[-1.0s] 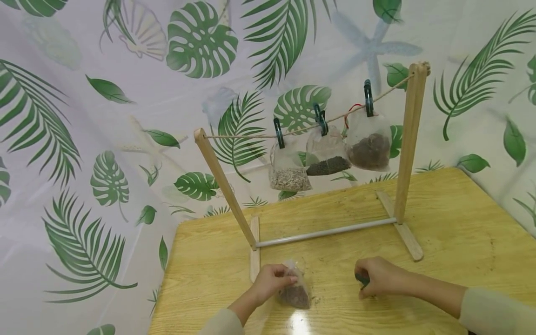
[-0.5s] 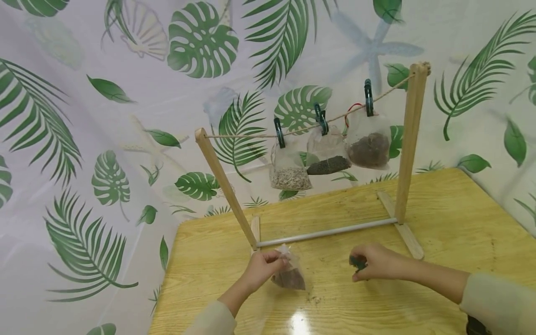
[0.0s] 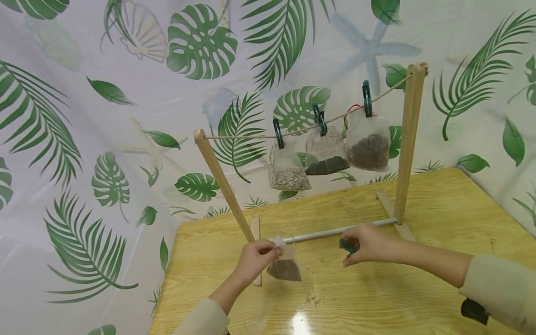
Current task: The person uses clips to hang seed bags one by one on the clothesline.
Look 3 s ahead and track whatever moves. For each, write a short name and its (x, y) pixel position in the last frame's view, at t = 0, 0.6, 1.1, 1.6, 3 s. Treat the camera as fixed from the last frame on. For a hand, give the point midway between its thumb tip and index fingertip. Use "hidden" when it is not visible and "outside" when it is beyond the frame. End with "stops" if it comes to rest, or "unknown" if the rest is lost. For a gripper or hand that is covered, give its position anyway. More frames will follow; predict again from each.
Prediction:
small mesh bag of dark brown seeds: (284, 262) (275, 246) (264, 217) (255, 195) hidden
dark green clip: (348, 246) (341, 216) (324, 194) (291, 172) hidden
left hand: (288, 245) (280, 229) (265, 200) (253, 175) unknown
right hand: (345, 251) (339, 225) (323, 205) (294, 184) unknown

